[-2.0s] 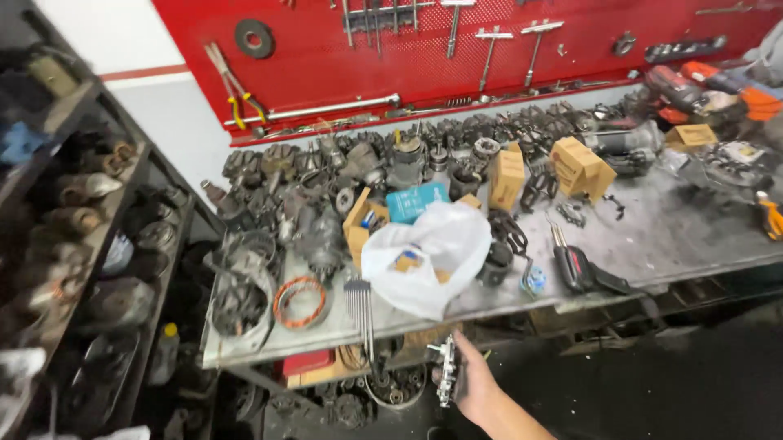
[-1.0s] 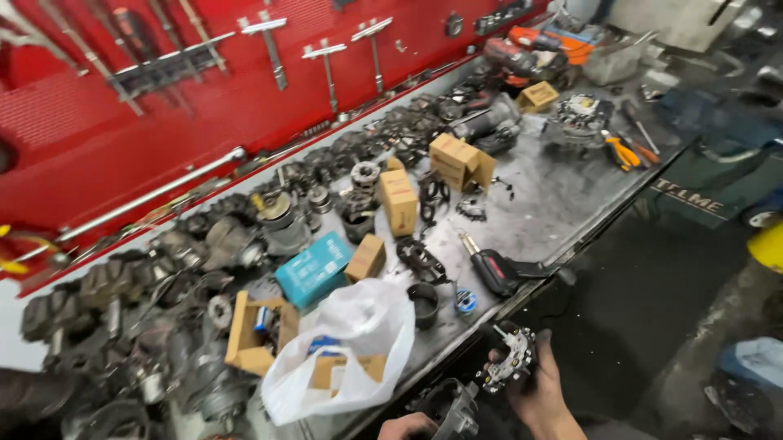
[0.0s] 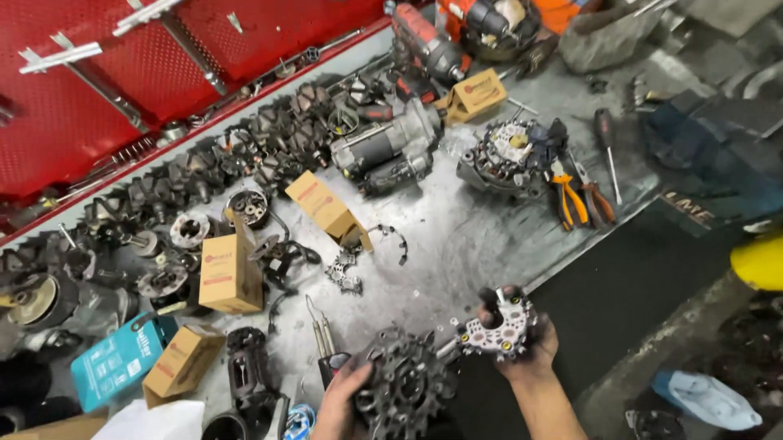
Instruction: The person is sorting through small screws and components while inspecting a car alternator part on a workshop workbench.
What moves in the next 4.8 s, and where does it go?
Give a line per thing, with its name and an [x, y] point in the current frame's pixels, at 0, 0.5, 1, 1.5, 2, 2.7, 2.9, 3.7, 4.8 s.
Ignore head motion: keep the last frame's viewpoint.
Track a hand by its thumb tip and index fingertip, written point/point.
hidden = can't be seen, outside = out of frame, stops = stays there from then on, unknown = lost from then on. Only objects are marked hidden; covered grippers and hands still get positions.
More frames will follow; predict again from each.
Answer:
silver alternator rectifier plate: [497, 330] [551, 283] [627, 235] [643, 172] [615, 170] [576, 153] [562, 146] [520, 154] [521, 156]
round gray alternator end housing: [404, 384] [445, 308] [493, 224] [473, 181] [507, 150] [505, 157] [507, 154] [512, 165] [521, 164]
left hand: [364, 364]/[372, 352] [405, 284]/[425, 285] [461, 204]/[479, 204] [455, 154]/[451, 169] [539, 167]/[504, 144] [488, 185]/[485, 158] [502, 170]/[490, 166] [514, 188]/[486, 168] [509, 184]/[496, 178]
right hand: [551, 317]/[508, 293] [603, 272]/[562, 263] [681, 216]/[639, 218] [689, 143]/[647, 151] [647, 143]/[616, 150] [583, 156]/[577, 134] [559, 160]/[559, 129] [535, 159]/[534, 133] [530, 164]/[534, 134]

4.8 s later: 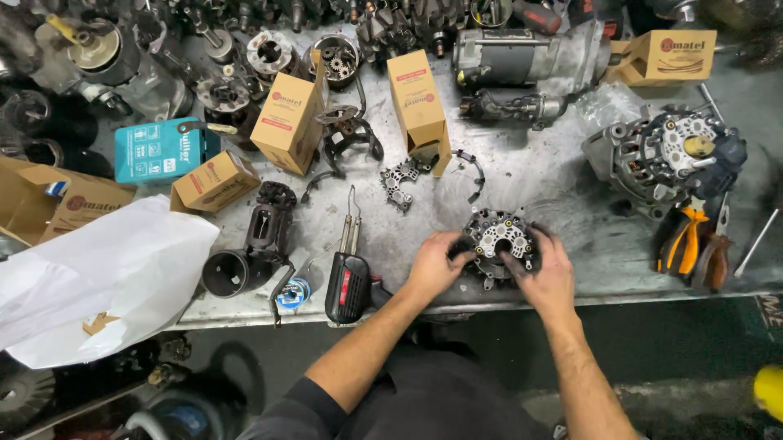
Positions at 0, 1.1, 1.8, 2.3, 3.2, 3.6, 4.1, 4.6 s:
round gray alternator end housing: [498, 247] [497, 254] [503, 249] [509, 244] [510, 242] stops
left hand: [474, 256]/[467, 241] [480, 273]/[484, 228] [490, 270]/[490, 222] [496, 263]/[476, 228] [491, 262]/[488, 230] [492, 260]/[484, 226] [493, 257]/[488, 223] [491, 259]/[499, 233]
right hand: [504, 254]/[530, 226] [508, 265]/[527, 237] [512, 259]/[530, 233] [517, 254]/[538, 227] [518, 252]/[538, 227] stops

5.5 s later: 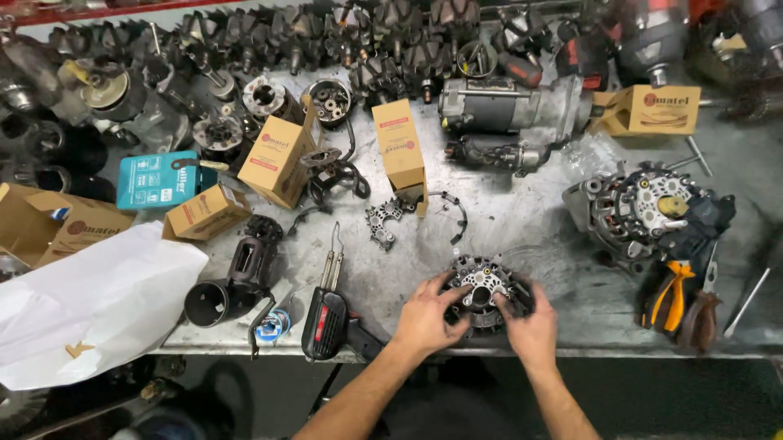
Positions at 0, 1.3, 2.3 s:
left hand: [466, 319]/[467, 285] [468, 311]/[474, 258] [475, 319]/[485, 282]

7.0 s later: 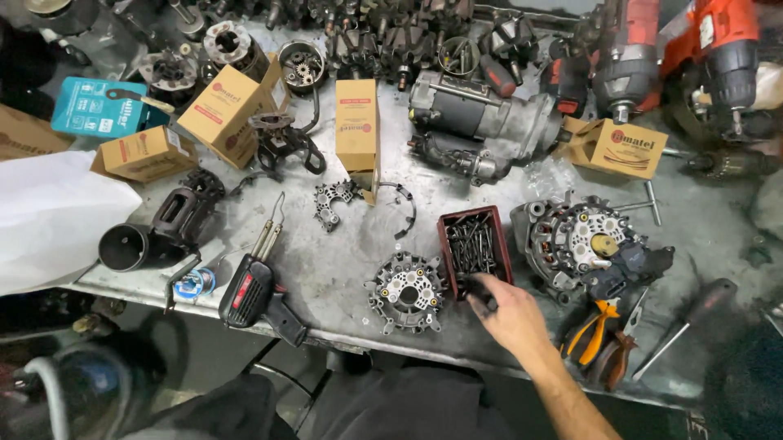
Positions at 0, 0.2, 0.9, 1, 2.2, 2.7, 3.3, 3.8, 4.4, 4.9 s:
dark red bin of screws: [475, 251] [458, 269] stops
right hand: [472, 295]/[476, 275] [467, 304]/[467, 286] [460, 303]/[446, 270] [465, 299]/[447, 267] [454, 283]/[454, 266] [461, 310]/[460, 293] [455, 281]/[444, 246] [441, 256]/[446, 231] [453, 243]/[461, 232] [476, 279]/[488, 270]

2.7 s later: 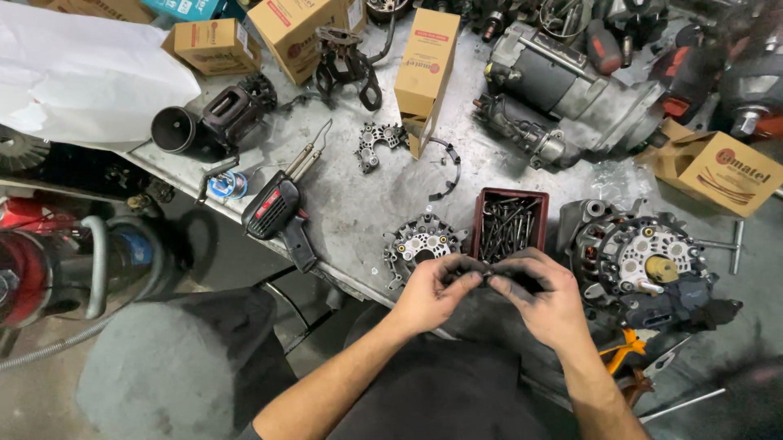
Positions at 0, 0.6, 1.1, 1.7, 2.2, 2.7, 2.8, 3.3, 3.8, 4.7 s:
left hand: [479, 278]/[484, 271] [465, 284]/[474, 267] [456, 281]/[475, 268] [464, 283]/[479, 269] [467, 283]/[480, 268] [471, 287]/[480, 268] [473, 289]/[479, 265] [485, 247]/[507, 212] [481, 261]/[482, 246] [495, 240]/[496, 226]
right hand: [492, 282]/[497, 266] [494, 255]/[497, 216] [490, 226]/[504, 204] [504, 220]/[516, 212] [516, 260]/[531, 257] [526, 269]/[522, 249] [526, 279]/[523, 258] [517, 269]/[518, 245] [511, 264]/[518, 243] [510, 277]/[514, 265]

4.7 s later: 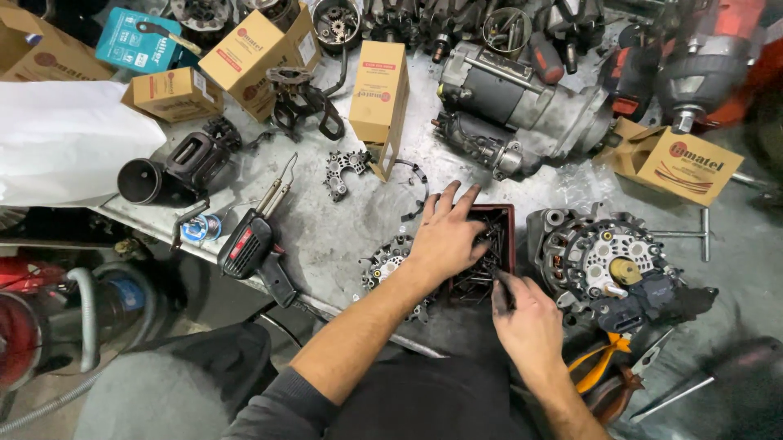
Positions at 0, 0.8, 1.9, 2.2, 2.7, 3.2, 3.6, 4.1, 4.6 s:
left hand: [480, 248]/[480, 233] [465, 257]/[463, 236] [470, 259]/[471, 236] [475, 263]/[477, 230] [476, 244]/[476, 237] [485, 251]/[480, 244] [486, 256]/[483, 243] [483, 242]/[480, 224] [467, 246]/[480, 203]
right hand: [497, 283]/[501, 271] [490, 288]/[494, 276] [487, 298]/[491, 285] [485, 301]/[491, 293] [487, 306]/[493, 295] [486, 306]/[493, 298] [487, 303]/[494, 293] [494, 301]/[501, 291] [498, 301]/[507, 294]

